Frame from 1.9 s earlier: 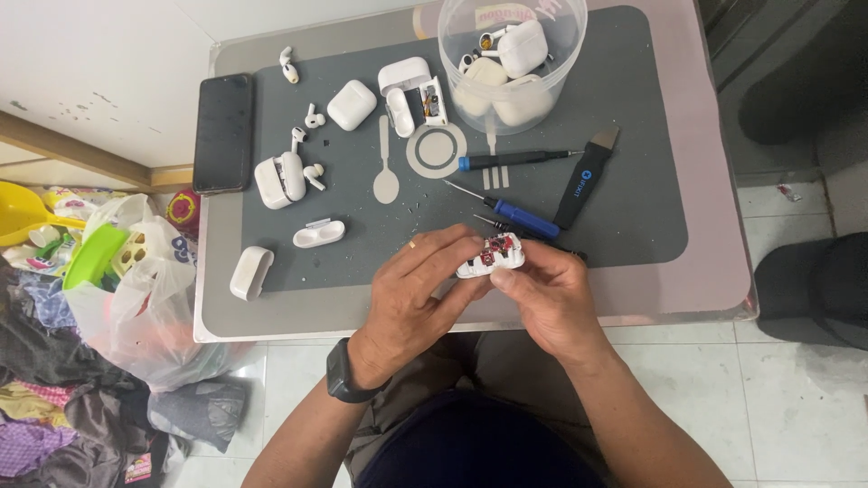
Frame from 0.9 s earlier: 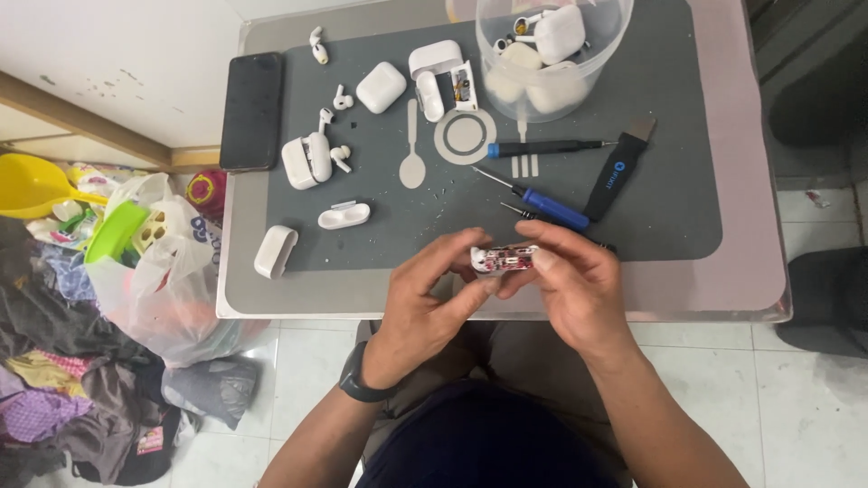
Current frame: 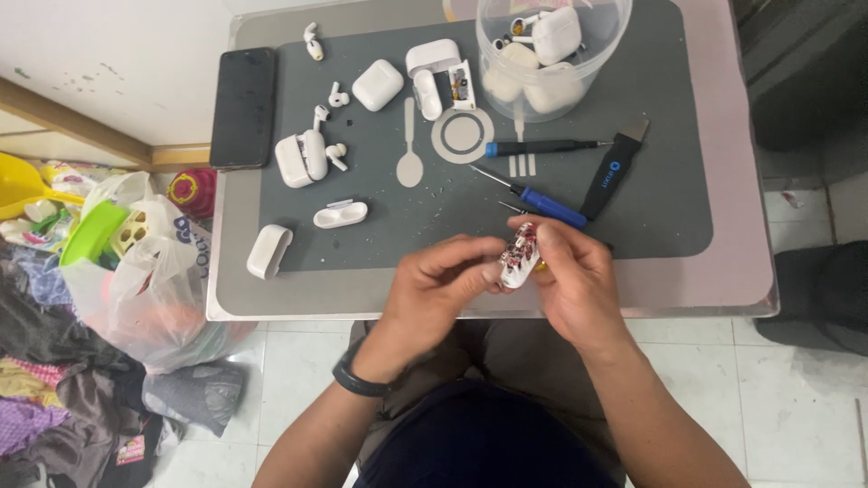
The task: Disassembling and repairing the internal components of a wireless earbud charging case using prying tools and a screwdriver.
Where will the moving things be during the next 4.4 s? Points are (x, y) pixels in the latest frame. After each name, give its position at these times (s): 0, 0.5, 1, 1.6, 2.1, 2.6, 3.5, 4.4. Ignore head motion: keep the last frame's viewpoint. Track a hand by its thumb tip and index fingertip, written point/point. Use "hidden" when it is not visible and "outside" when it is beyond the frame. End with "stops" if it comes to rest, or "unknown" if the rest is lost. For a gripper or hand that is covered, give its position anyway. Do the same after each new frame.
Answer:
white plastic inner frame of charging case: (519, 263) (537, 260) (542, 262) (545, 263) (543, 252) (545, 248) (525, 255) (501, 265)
red circuit board assembly: (517, 249) (533, 247) (537, 248) (539, 251) (538, 237) (542, 236) (524, 240) (490, 254)
left hand: (501, 274)/(506, 243) (526, 287)/(538, 260) (535, 287)/(544, 276) (533, 288)/(540, 278) (539, 272)/(549, 261) (546, 269)/(545, 253) (519, 279)/(508, 253) (493, 269)/(482, 237)
right hand: (536, 229)/(512, 216) (547, 216)/(518, 205) (558, 218)/(531, 195) (562, 217)/(532, 202) (546, 210)/(518, 210) (562, 209)/(534, 206) (550, 227)/(538, 213) (489, 273)/(518, 253)

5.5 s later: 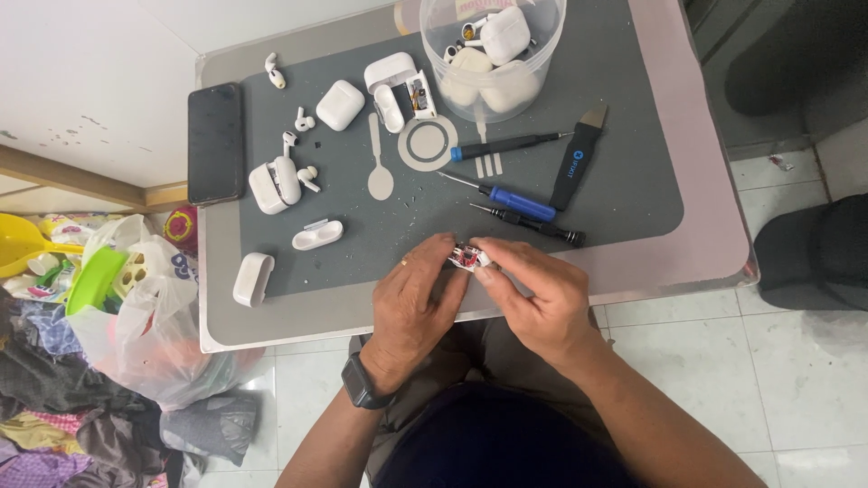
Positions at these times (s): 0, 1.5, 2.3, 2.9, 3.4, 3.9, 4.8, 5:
white plastic inner frame of charging case: (471, 260) (483, 271) (467, 261) (462, 259) (460, 262) (459, 265) stops
red circuit board assembly: (467, 255) (476, 262) (466, 262) (460, 260) (459, 265) (456, 269) stops
black precision screwdriver: (530, 225) (530, 225) (530, 225) (530, 225) (530, 225) (530, 225) (574, 222) (570, 225)
left hand: (467, 270)/(454, 244) (472, 276)/(467, 250) (448, 270)/(452, 260) (454, 273)/(451, 247) (450, 273)/(447, 265) (451, 274)/(444, 267) stops

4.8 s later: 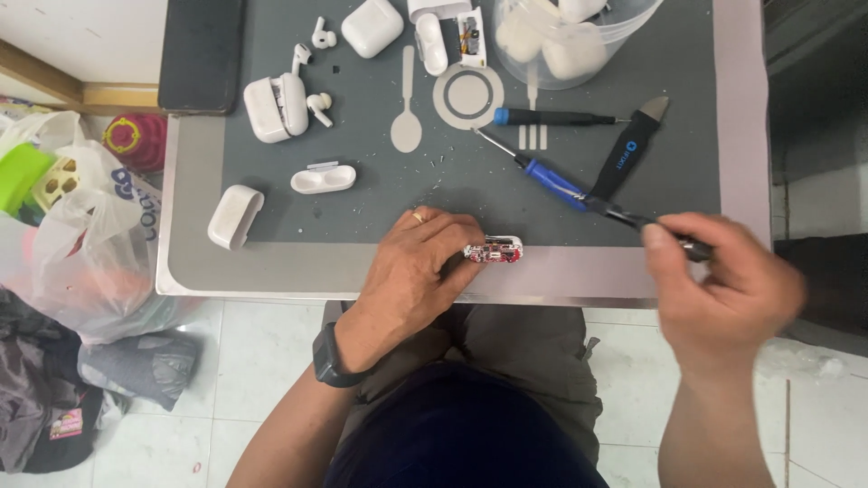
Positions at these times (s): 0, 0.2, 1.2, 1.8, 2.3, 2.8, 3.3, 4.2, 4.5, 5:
white plastic inner frame of charging case: (496, 248) (496, 248) (459, 230) (413, 214) (412, 217) (412, 216) (412, 217) (444, 224) (447, 231) (454, 231)
red circuit board assembly: (492, 252) (493, 250) (456, 230) (412, 217) (412, 218) (411, 217) (411, 217) (433, 214) (430, 228) (444, 228)
black precision screwdriver: (637, 222) (639, 226) (533, 151) (510, 145) (525, 144) (531, 163) (530, 200) (507, 197) stops
left hand: (486, 253)/(482, 245) (486, 253)/(481, 243) (436, 241)/(433, 230) (407, 228)/(409, 206) (403, 228)/(408, 206) (404, 227)/(407, 205) (403, 232)/(405, 203) (418, 234)/(404, 193) (423, 250)/(408, 202) (427, 246)/(421, 216)
right hand: (658, 222)/(668, 217) (650, 209)/(652, 202) (539, 145)/(546, 107) (520, 144)/(525, 100) (538, 144)/(554, 96) (541, 154)/(552, 106) (534, 204)/(547, 176) (480, 258)/(502, 224) (435, 252)/(446, 212) (441, 250)/(442, 216)

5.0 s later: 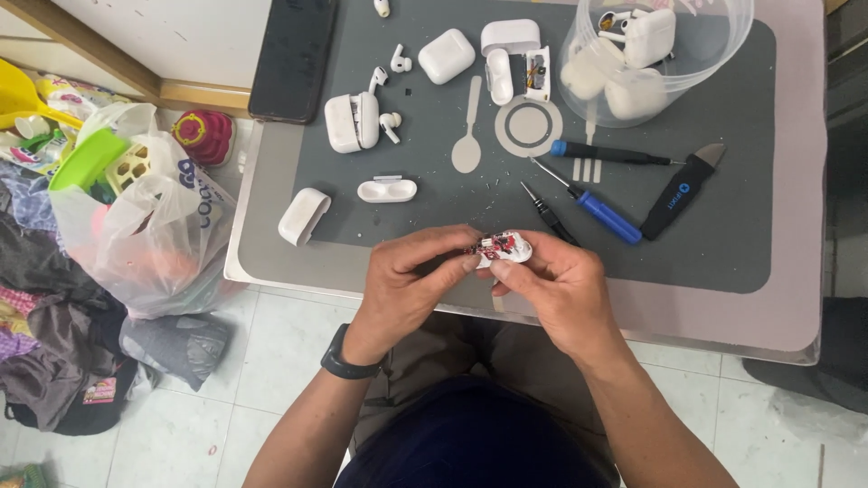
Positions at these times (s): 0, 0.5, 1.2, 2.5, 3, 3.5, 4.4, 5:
white plastic inner frame of charging case: (506, 249) (503, 254) (501, 265) (515, 261) (570, 271) (586, 278) (514, 255) (529, 261)
red circuit board assembly: (495, 245) (489, 248) (479, 262) (496, 246) (418, 201) stops
small gray metal part with flex cable: hidden hidden hidden hidden (512, 248) (520, 249) (469, 212) (472, 237)
left hand: (481, 260)/(479, 232) (481, 262)/(481, 230) (475, 279)/(495, 253) (486, 250)/(489, 221) (418, 216)/(414, 196) (512, 263)/(512, 243) (458, 218)/(467, 197) (458, 251)/(474, 225)
right hand: (491, 266)/(493, 234) (490, 272)/(491, 240) (491, 284)/(490, 251) (508, 275)/(503, 243) (570, 291)/(577, 254) (572, 297)/(589, 262) (511, 274)/(512, 241) (520, 282)/(524, 245)

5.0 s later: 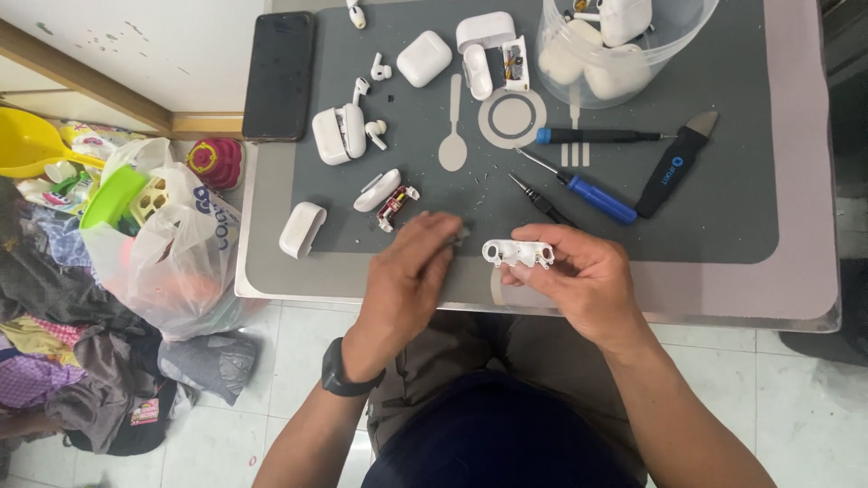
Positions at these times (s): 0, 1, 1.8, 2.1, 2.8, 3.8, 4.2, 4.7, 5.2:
small gray metal part with flex cable: (460, 235) (453, 242) (443, 246) (441, 237) (441, 246) (510, 254) (530, 260) (513, 272) (516, 267)
left hand: (448, 249)/(459, 222) (446, 254)/(436, 214) (433, 252)/(433, 218) (437, 247)/(431, 225) (435, 257)/(446, 245) (504, 270)/(512, 248) (522, 273)/(524, 264) (510, 268)/(518, 249) (511, 294)/(512, 250)

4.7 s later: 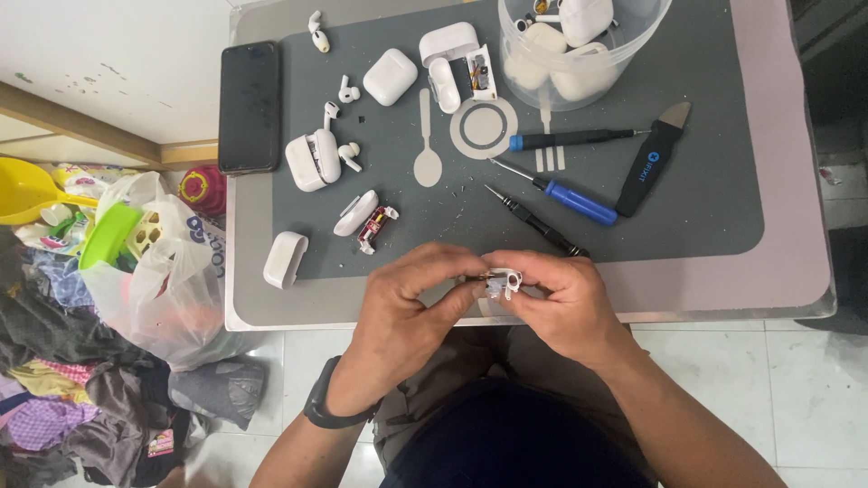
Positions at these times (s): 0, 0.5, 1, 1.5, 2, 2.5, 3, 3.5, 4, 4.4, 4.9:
white plastic inner frame of charging case: (496, 281) (497, 279) (485, 273) (474, 266) (477, 271) (479, 273) (482, 270) (420, 237) stops
black precision screwdriver: (537, 224) (537, 224) (537, 224) (537, 224) (537, 224) (537, 224) (537, 224) (537, 224) (521, 232) (521, 224) (522, 225)
small gray metal part with flex cable: (494, 286) (497, 281) (485, 275) (472, 271) (472, 274) (474, 280) (477, 278) (417, 245) stops
left hand: (487, 284)/(493, 265) (492, 310)/(490, 265) (481, 299)/(472, 254) (469, 285)/(466, 252) (472, 287)/(468, 255) (471, 286)/(474, 264) (467, 282)/(465, 251) (408, 251)/(397, 226) (412, 252)/(403, 230) stops
right hand: (497, 294)/(488, 256) (498, 292)/(494, 251) (506, 290)/(489, 246) (486, 263)/(475, 244) (482, 270)/(474, 249) (484, 269)/(476, 248) (484, 281)/(475, 252) (541, 254)/(563, 223) (537, 237)/(536, 235) (535, 232)/(538, 227) (534, 232)/(539, 226)

